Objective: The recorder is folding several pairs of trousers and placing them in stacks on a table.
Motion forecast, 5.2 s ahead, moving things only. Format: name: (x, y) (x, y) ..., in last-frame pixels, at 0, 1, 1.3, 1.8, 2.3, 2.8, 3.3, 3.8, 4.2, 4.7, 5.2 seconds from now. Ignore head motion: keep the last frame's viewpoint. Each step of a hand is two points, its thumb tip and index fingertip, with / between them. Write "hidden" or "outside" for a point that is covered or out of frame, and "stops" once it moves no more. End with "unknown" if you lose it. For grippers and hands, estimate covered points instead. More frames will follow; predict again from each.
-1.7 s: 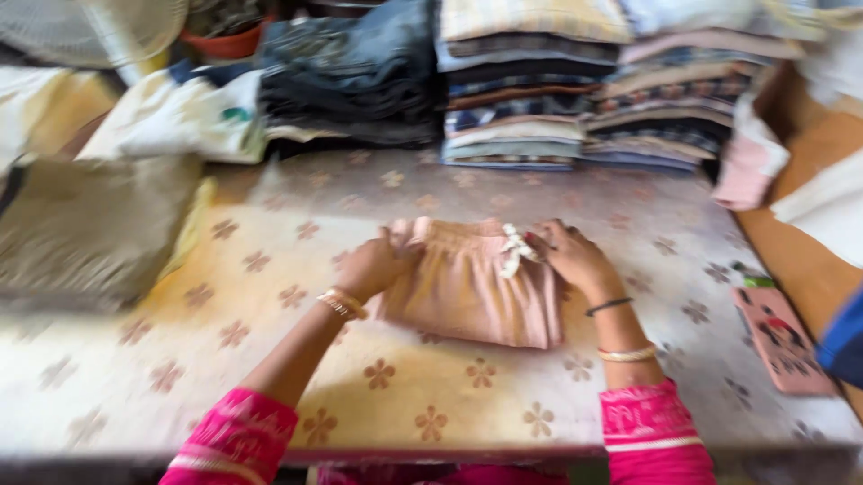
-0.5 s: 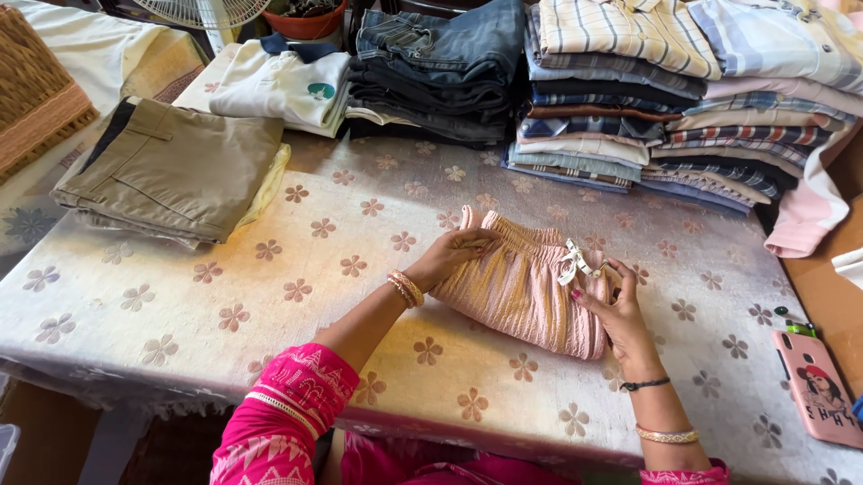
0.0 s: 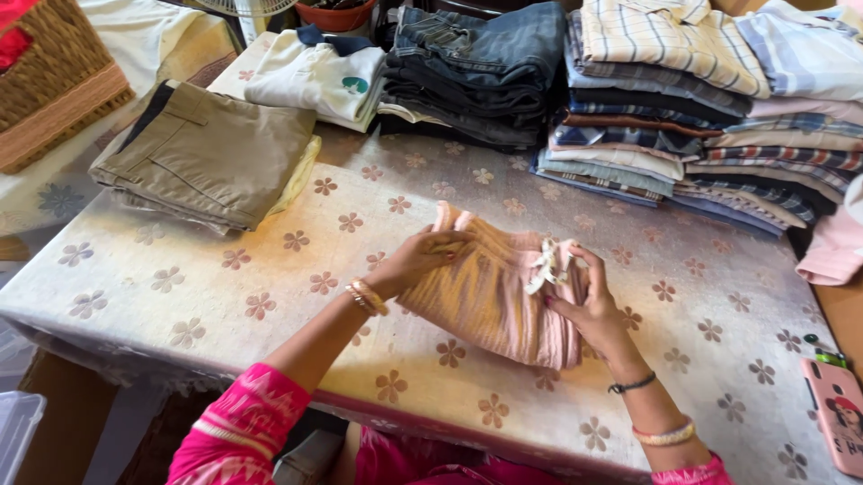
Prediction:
peach ribbed drawstring trousers: (492, 292) (182, 124) (204, 143) (199, 132) (231, 120) stops
left hand: (457, 258)/(472, 237) (164, 151)/(153, 112) (213, 184)/(162, 147) (206, 180)/(165, 158) (459, 282)/(451, 278) (525, 308)/(516, 300) (533, 313)/(519, 304) (534, 317)/(518, 309) (531, 315)/(515, 307) (528, 312)/(512, 305) (535, 310)/(520, 302)
right hand: (547, 303)/(572, 249) (262, 100)/(233, 39) (257, 96)/(222, 60) (318, 138)/(319, 126) (492, 261)/(509, 269) (551, 239)/(565, 249) outside outside outside outside outside

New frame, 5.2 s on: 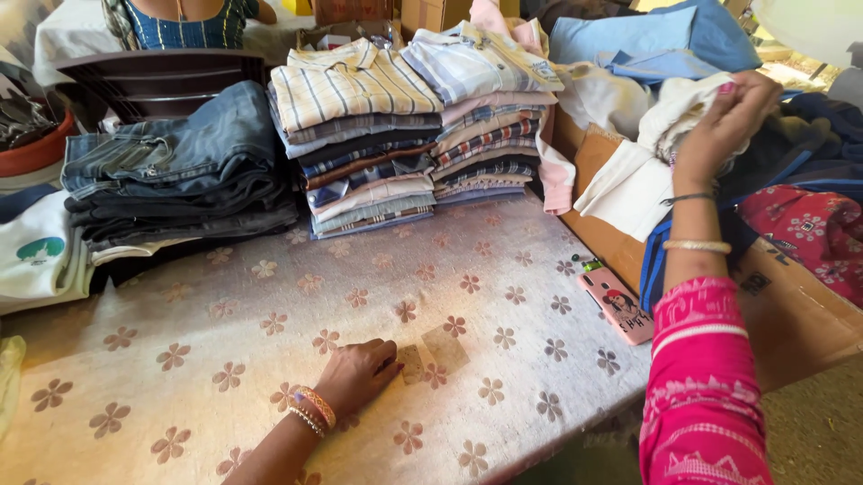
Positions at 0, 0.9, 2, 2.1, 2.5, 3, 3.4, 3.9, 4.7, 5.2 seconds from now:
cream elastic-waist trousers: (654, 159) (288, 334) (365, 322) (363, 319) (361, 328) (346, 325) (340, 325) (348, 336) (347, 330) (350, 326)
left hand: (400, 364)/(385, 365) (334, 318)/(326, 312) (201, 306)/(180, 289) (234, 320)/(202, 275) (232, 320)/(230, 298) (158, 319)/(116, 327) (167, 342)/(133, 309) (146, 334)/(135, 332) (129, 320)/(62, 304) (140, 329)/(114, 299)
right hand: (726, 80)/(731, 82) (337, 341)/(301, 288) (417, 258)/(415, 233) (423, 273)/(412, 239) (431, 241)/(423, 224) (391, 280)/(387, 270) (423, 328)/(417, 306) (455, 271)/(462, 283) (448, 285)/(449, 257) (505, 222)/(507, 220)

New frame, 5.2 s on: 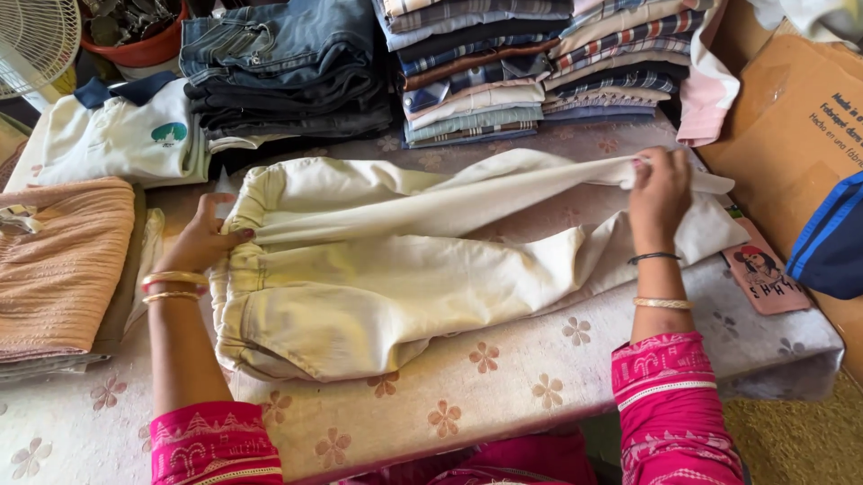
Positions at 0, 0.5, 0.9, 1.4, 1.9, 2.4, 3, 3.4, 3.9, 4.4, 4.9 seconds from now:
cream elastic-waist trousers: (438, 259) (451, 263) (441, 258) (443, 261) (440, 265) (439, 292) (440, 305) (430, 295) (438, 285) (430, 298) (418, 275)
left hand: (254, 233)/(234, 202) (288, 218)/(243, 185) (264, 209)/(252, 179) (267, 264)/(224, 235) (261, 348)/(229, 341) (204, 364)/(194, 354) (275, 253)/(226, 235) (231, 216)/(196, 201) (400, 274)/(402, 253) (410, 269)/(385, 285) (230, 231)/(229, 236)
right hand: (631, 166)/(635, 163) (579, 190)/(588, 172) (584, 196)/(598, 169) (603, 176)/(615, 173) (595, 290)/(595, 252) (711, 281)/(704, 274) (606, 220)/(618, 183) (641, 154)/(643, 143) (631, 172)/(634, 163) (651, 174)/(648, 163) (598, 169)/(592, 159)

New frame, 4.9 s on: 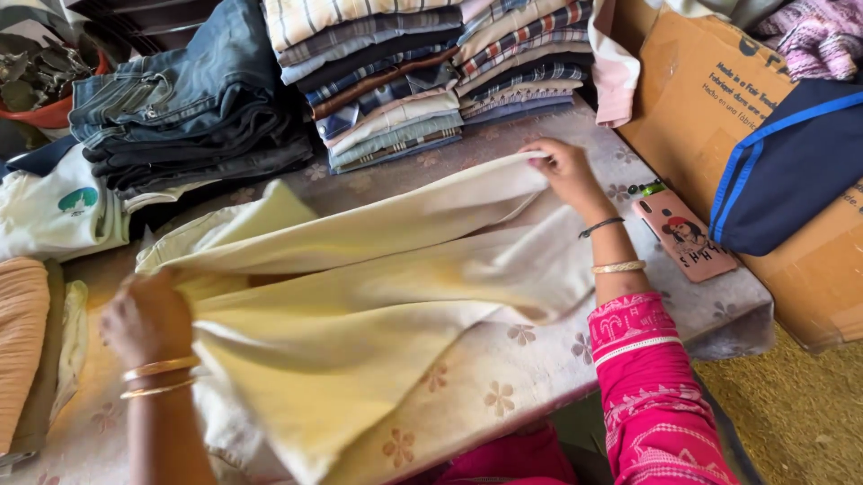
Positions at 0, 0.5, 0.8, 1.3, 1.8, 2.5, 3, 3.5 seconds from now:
cream elastic-waist trousers: (371, 296) (361, 302) (357, 318) (345, 295) (338, 295) (337, 293) (322, 304) (396, 289)
left hand: (167, 285)/(167, 291) (313, 280)/(308, 277) (421, 269)/(420, 258) (464, 215)/(454, 210) (448, 196)/(436, 186) (473, 201)/(468, 200) (480, 204)/(485, 194) (416, 272)/(404, 246)
right hand: (532, 161)/(524, 152) (514, 218)/(515, 200) (528, 242)/(525, 218) (516, 192)/(520, 184) (515, 217)/(523, 194) (490, 223)/(486, 200) (480, 215)/(475, 184) (578, 127)/(578, 130)

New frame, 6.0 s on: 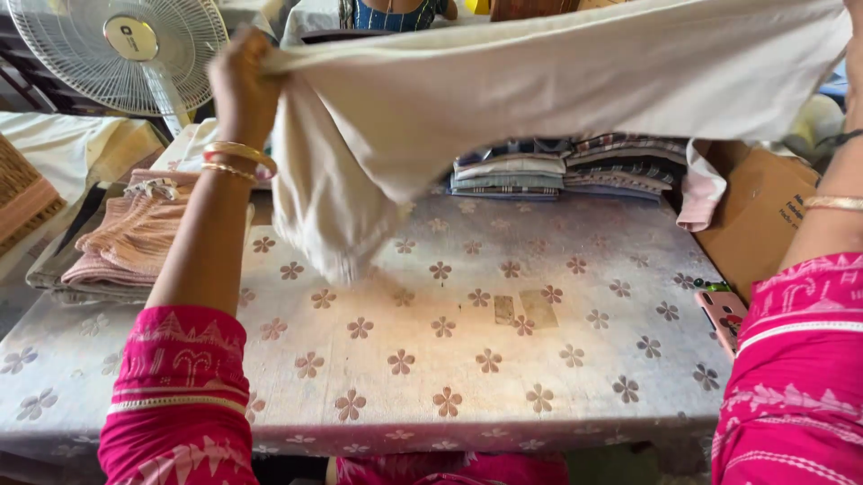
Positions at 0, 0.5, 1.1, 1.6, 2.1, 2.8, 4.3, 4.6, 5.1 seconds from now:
cream elastic-waist trousers: (472, 94) (460, 299) (487, 336) (496, 323) (490, 313) (473, 286) (463, 283) (481, 283) (460, 280)
left hand: (287, 67)/(276, 62) (374, 354)/(378, 343) (387, 351)/(377, 348) (350, 270)/(341, 233) (340, 242)/(319, 224) (470, 316)/(468, 276) (482, 352)/(481, 343) (494, 284)/(490, 280) (526, 282)/(534, 248)

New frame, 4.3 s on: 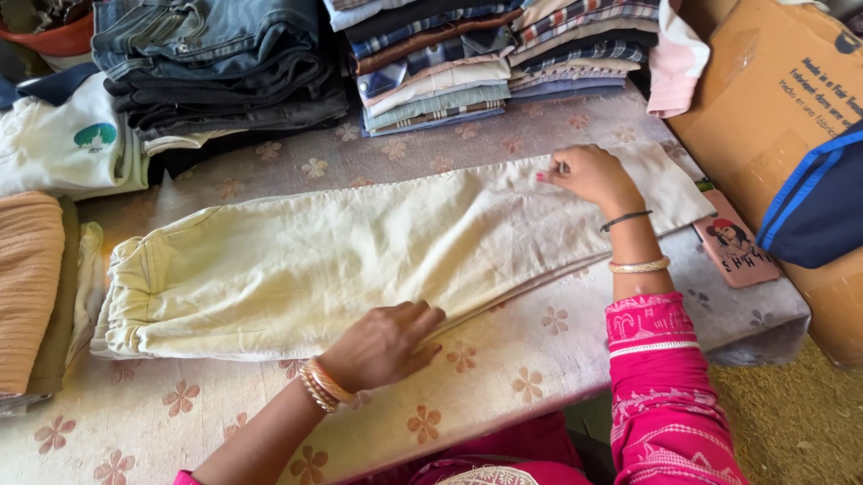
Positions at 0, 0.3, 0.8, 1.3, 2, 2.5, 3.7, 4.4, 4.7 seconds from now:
cream elastic-waist trousers: (398, 256) (418, 254) (393, 254) (390, 255) (380, 250) (379, 262) (391, 259) (381, 263) (382, 261)
left hand: (435, 344)/(431, 331) (433, 257)/(429, 247) (473, 236)/(475, 189) (472, 245)/(468, 191) (472, 254)/(483, 211) (473, 256)/(484, 213) (520, 289)/(519, 280) (512, 280)/(514, 230) (527, 311)/(549, 276)
right hand: (543, 179)/(555, 176) (526, 298)/(517, 269) (528, 298)/(529, 289) (591, 206)/(621, 176) (652, 140)/(672, 125) (651, 175)/(679, 153) (540, 174)/(534, 153) (570, 227)/(579, 214) (537, 216)/(545, 205)

